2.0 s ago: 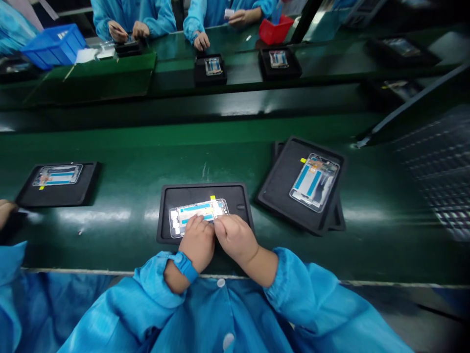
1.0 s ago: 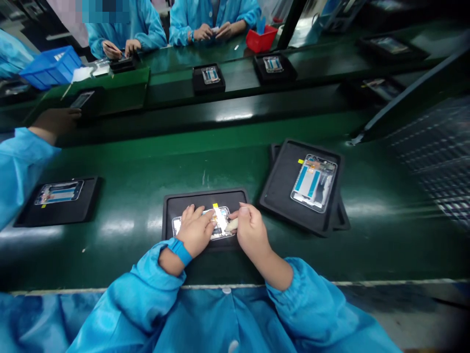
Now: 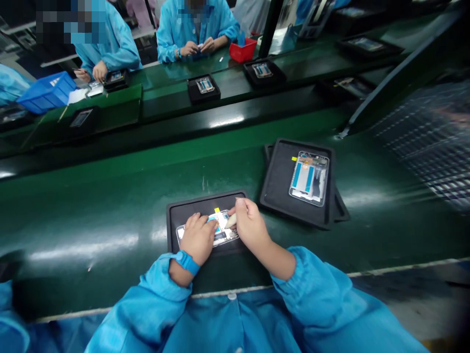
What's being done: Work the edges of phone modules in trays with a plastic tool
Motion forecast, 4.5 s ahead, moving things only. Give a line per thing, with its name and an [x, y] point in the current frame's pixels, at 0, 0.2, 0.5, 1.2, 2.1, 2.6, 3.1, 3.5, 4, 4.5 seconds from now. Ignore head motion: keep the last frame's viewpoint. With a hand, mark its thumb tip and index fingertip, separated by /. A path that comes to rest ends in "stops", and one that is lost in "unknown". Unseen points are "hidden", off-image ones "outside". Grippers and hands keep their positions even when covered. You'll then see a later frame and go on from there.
cream plastic tool: [231, 222] [225, 218] [223, 218] hidden [294, 219] hidden hidden hidden hidden hidden
black tray with phone module: [209, 224] [209, 224] [209, 224] [209, 224] [213, 226] [185, 205] [57, 225] stops
black tray with phone module: [298, 182] [298, 182] [298, 182] [298, 182] [298, 182] [265, 199] [235, 215] [213, 226] [206, 230] [204, 233]
left hand: [214, 226]/[215, 223] [214, 225]/[215, 221] [214, 226]/[216, 222] [210, 227]/[216, 222] [167, 213]/[154, 203] [147, 212]/[148, 213] [141, 225]/[145, 224] [180, 231]/[186, 225] [197, 237]/[195, 227] [204, 249]/[200, 237]
right hand: [238, 200]/[231, 206] [232, 203]/[228, 200] [228, 206]/[224, 202] [208, 213]/[207, 218] [288, 190]/[283, 190] unknown

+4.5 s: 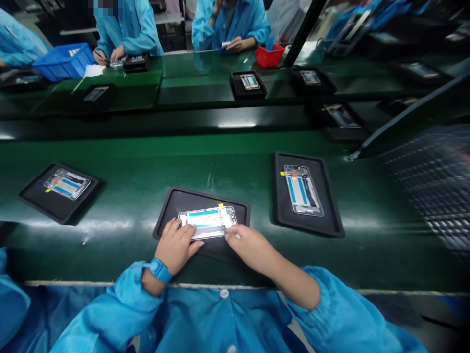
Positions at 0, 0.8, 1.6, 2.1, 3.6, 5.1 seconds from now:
cream plastic tool: hidden [247, 245] [235, 233] [234, 233] [235, 226] [226, 209]
left hand: [200, 241]/[198, 229] [219, 237]/[220, 238] [218, 237]/[221, 238] [217, 237]/[221, 238] [213, 216]/[214, 218] [213, 215]/[215, 211]
right hand: [229, 233]/[223, 233] [242, 217]/[241, 214] [245, 227]/[241, 221] [243, 226]/[233, 224] [247, 209]/[239, 212] [237, 193]/[230, 197]

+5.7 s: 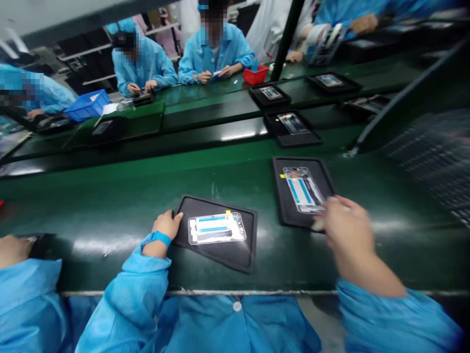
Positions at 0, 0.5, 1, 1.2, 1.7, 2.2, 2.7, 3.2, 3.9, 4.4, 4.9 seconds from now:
cream plastic tool: hidden hidden [272, 261] [237, 290] [238, 266] [240, 246] [241, 229] [240, 224] [237, 222] [237, 223] [238, 230]
black tray with phone module: [214, 231] [151, 204] [81, 212] stops
black tray with phone module: [305, 192] [285, 197] [267, 201] [239, 219] [214, 225] stops
left hand: [182, 213]/[176, 213] [130, 222]/[128, 223] [188, 220]/[192, 221] [205, 225]/[204, 215] [203, 229]/[203, 221] [216, 235]/[215, 227] [223, 234]/[225, 236] [223, 230]/[225, 232] stops

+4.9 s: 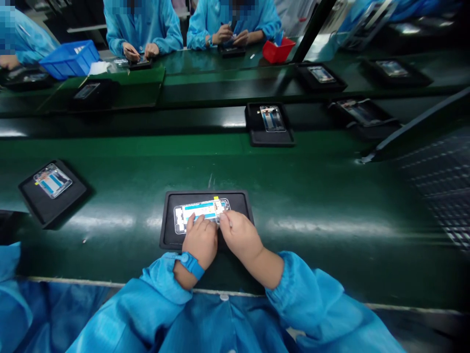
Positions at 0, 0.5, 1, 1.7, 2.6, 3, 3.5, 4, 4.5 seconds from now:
cream plastic tool: [232, 230] [232, 238] [233, 253] [230, 231] hidden hidden [225, 227] [235, 226] [258, 204]
black tray with phone module: [206, 220] [206, 220] [206, 220] [206, 220] [206, 220] [206, 220] [206, 220] [209, 247] [115, 177]
left hand: [214, 227]/[217, 227] [210, 242]/[214, 246] [215, 234]/[219, 229] [211, 235]/[214, 230] [212, 233]/[216, 230] [209, 234]/[216, 230] [213, 231]/[213, 221] [180, 216]/[179, 215] [109, 203]/[119, 212]
right hand: [222, 214]/[219, 221] [241, 220]/[234, 220] [241, 234]/[234, 231] [242, 215]/[235, 212] [230, 220]/[224, 214] [211, 221]/[209, 229] [239, 210]/[231, 218] [251, 204]/[245, 208] [269, 186]/[268, 191]

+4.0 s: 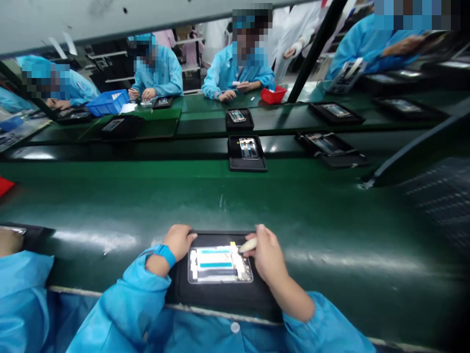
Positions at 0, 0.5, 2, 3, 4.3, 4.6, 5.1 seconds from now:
cream plastic tool: [248, 245] [270, 225] hidden hidden hidden [264, 272] [270, 265]
black tray with phone module: [222, 269] [139, 196] [119, 186] stops
black tray with phone module: [247, 153] [247, 153] hidden [220, 252] [221, 246] stops
left hand: [194, 234]/[193, 233] [132, 217]/[138, 227] [187, 242]/[187, 235] [182, 283]/[184, 276] [195, 264]/[192, 254] [211, 273]/[214, 264] [247, 264]/[252, 264]
right hand: [262, 224]/[257, 229] [278, 208]/[278, 213] unknown

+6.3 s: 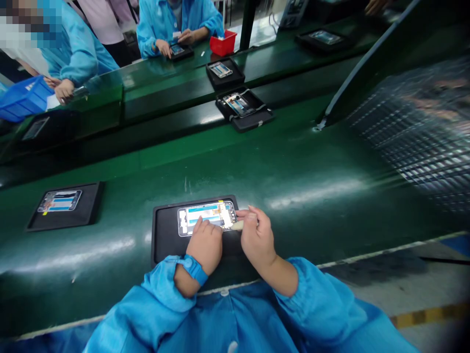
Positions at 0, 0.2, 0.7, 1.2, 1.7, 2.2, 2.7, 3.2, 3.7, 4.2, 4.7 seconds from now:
right hand: [248, 216]/[246, 208] [246, 217]/[245, 209] [245, 211]/[238, 213] [231, 231]/[225, 226] [230, 233]/[225, 230] [231, 233]/[226, 231] [230, 233]/[226, 230] [230, 232]/[225, 230] stops

